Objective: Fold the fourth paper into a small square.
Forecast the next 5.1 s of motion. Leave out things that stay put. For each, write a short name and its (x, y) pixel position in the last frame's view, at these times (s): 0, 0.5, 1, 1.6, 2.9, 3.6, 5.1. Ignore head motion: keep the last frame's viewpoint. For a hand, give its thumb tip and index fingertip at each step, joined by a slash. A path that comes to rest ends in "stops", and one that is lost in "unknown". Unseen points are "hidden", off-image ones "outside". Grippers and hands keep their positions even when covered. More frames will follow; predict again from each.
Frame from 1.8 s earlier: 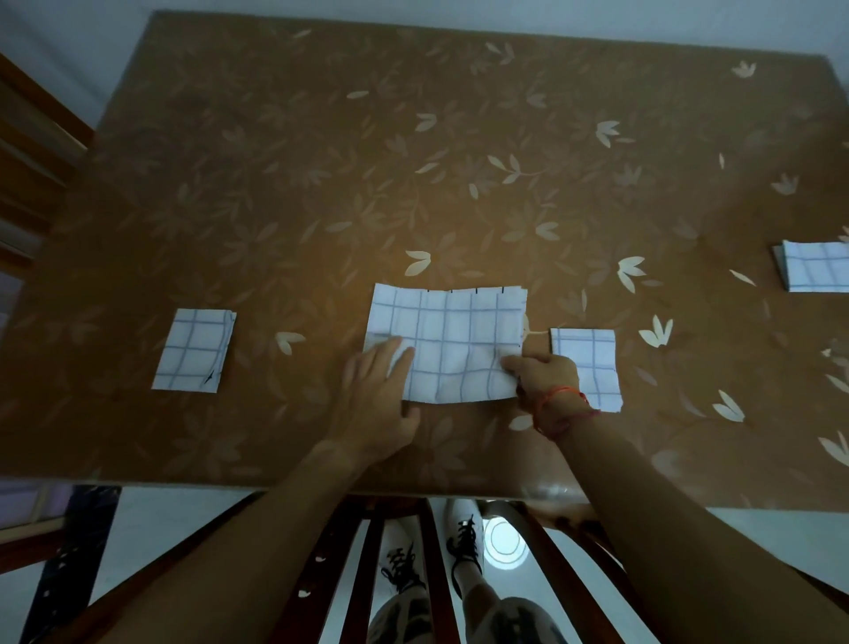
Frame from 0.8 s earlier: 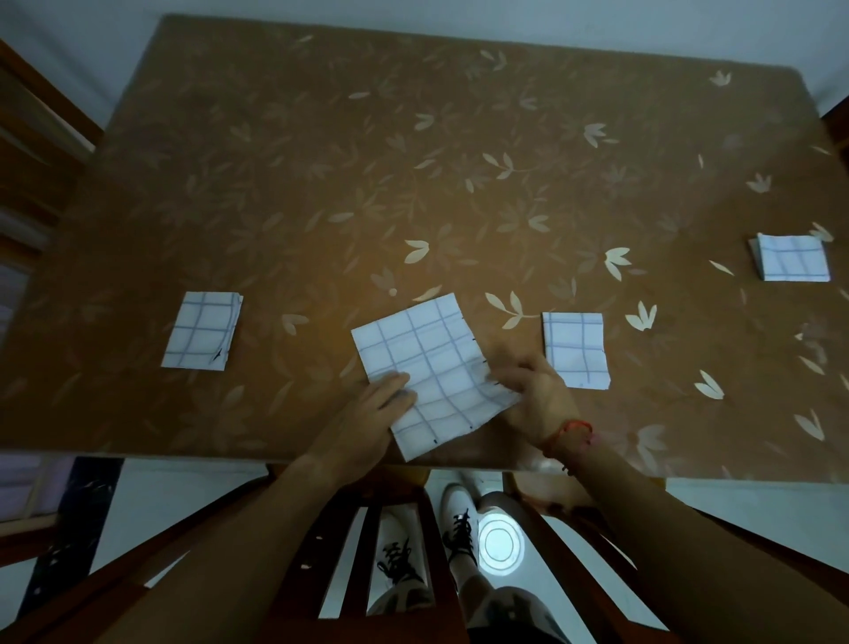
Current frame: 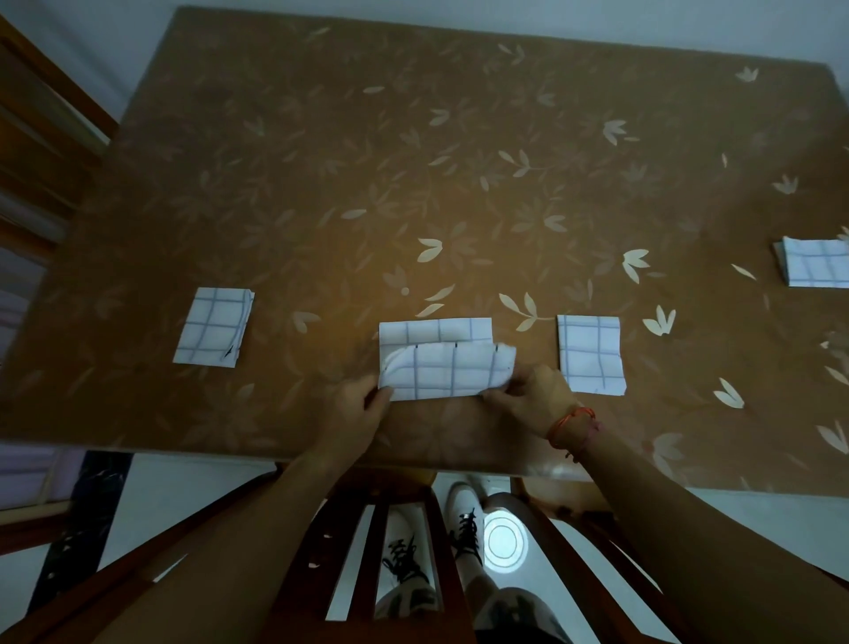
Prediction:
white paper with blue grid: (443, 360) (438, 357) (439, 356) (442, 352) (441, 357) (440, 357) (470, 377)
left hand: (389, 386)/(388, 403) (382, 365)/(378, 357) (388, 372)/(384, 343) (389, 370)/(384, 337) (395, 369)/(388, 328) (395, 369)/(388, 327) (428, 416)/(440, 393)
right hand: (484, 391)/(492, 384) (479, 365)/(489, 377) (477, 361)/(491, 374) (404, 399)/(418, 353) (454, 323)/(453, 307) (456, 330)/(469, 326) (486, 397)/(484, 393)

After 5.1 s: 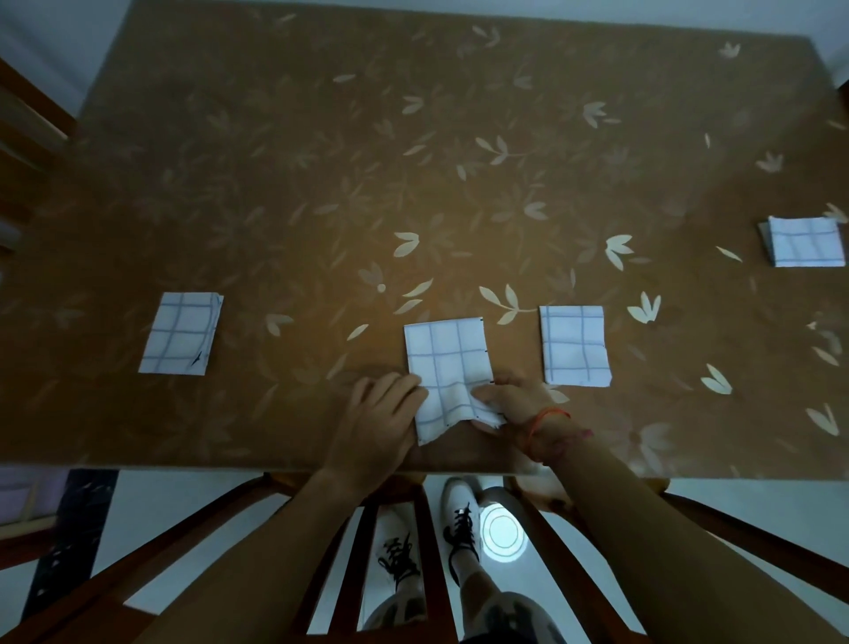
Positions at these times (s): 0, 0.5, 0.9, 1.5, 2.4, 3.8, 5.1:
white paper with blue grid: (450, 374) (443, 371) (442, 361) (440, 357) (448, 348) (438, 360) (75, 394)
left hand: (407, 418)/(419, 393) (410, 405)/(409, 399) (406, 379)/(396, 393) (404, 370)/(398, 349) (407, 372)/(406, 342) (410, 356)/(417, 334) (57, 427)/(24, 413)
right hand: (467, 395)/(466, 390) (495, 400)/(474, 388) (470, 385)/(473, 383) (471, 351)/(478, 355) (416, 378)/(414, 335) (447, 366)/(464, 319) (130, 338)/(135, 340)

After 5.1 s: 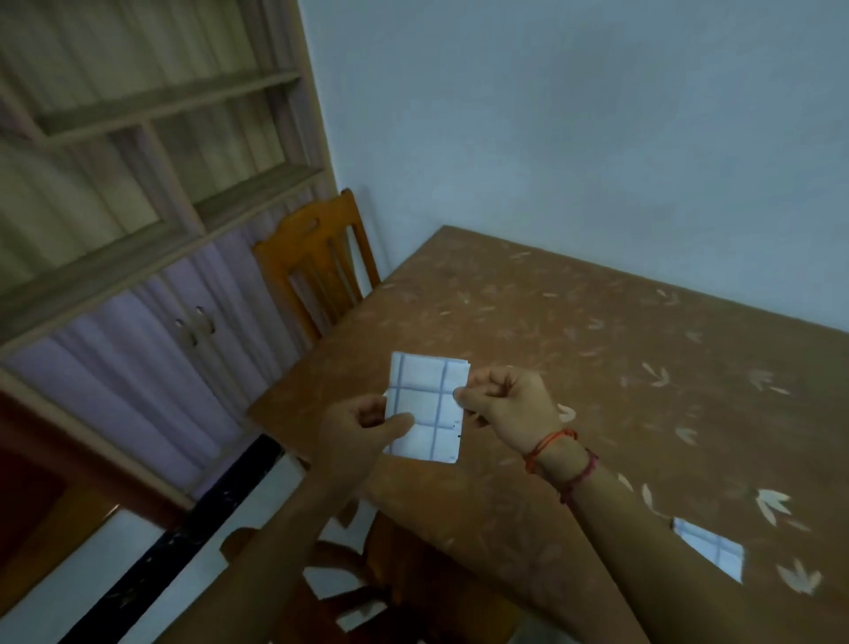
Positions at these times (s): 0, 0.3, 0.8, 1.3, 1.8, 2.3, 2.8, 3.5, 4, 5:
white paper with blue grid: (426, 406) (333, 432) (142, 511) (56, 441) (195, 318) (324, 283) (376, 274) (440, 274) (453, 272) (452, 271)
left hand: (412, 416)/(405, 405) (317, 443)/(316, 431) (121, 516)/(127, 509) (24, 461)/(36, 446) (170, 317)/(174, 316) (300, 277)/(301, 274) (359, 263)/(359, 258) (424, 266)/(423, 263) (438, 265)/(437, 262) (438, 264)/(438, 261)
right hand: (459, 393)/(458, 395) (365, 408)/(359, 401) (153, 466)/(148, 455) (80, 404)/(87, 397) (220, 303)/(227, 304) (341, 283)/(350, 291) (396, 281)/(402, 286) (461, 276)/(464, 277) (472, 273)/(475, 273) (469, 275)/(471, 273)

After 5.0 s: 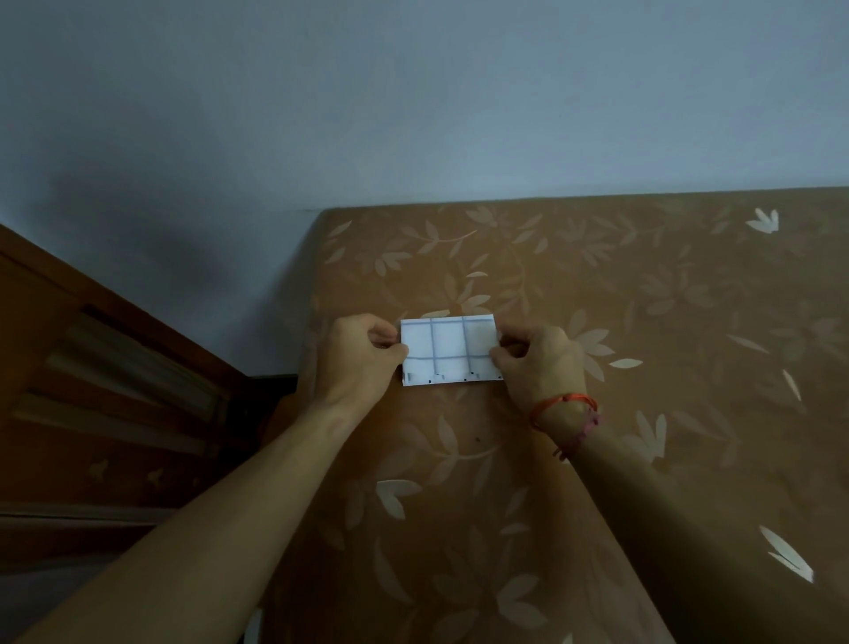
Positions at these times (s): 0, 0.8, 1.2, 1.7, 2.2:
left hand: (403, 344)/(397, 334) (430, 367)/(429, 322) (438, 383)/(428, 327) (378, 315)/(389, 310) (397, 345)/(389, 329)
right hand: (500, 344)/(494, 331) (441, 369)/(445, 320) (461, 372)/(480, 316) (504, 323)/(498, 332) (505, 344)/(499, 338)

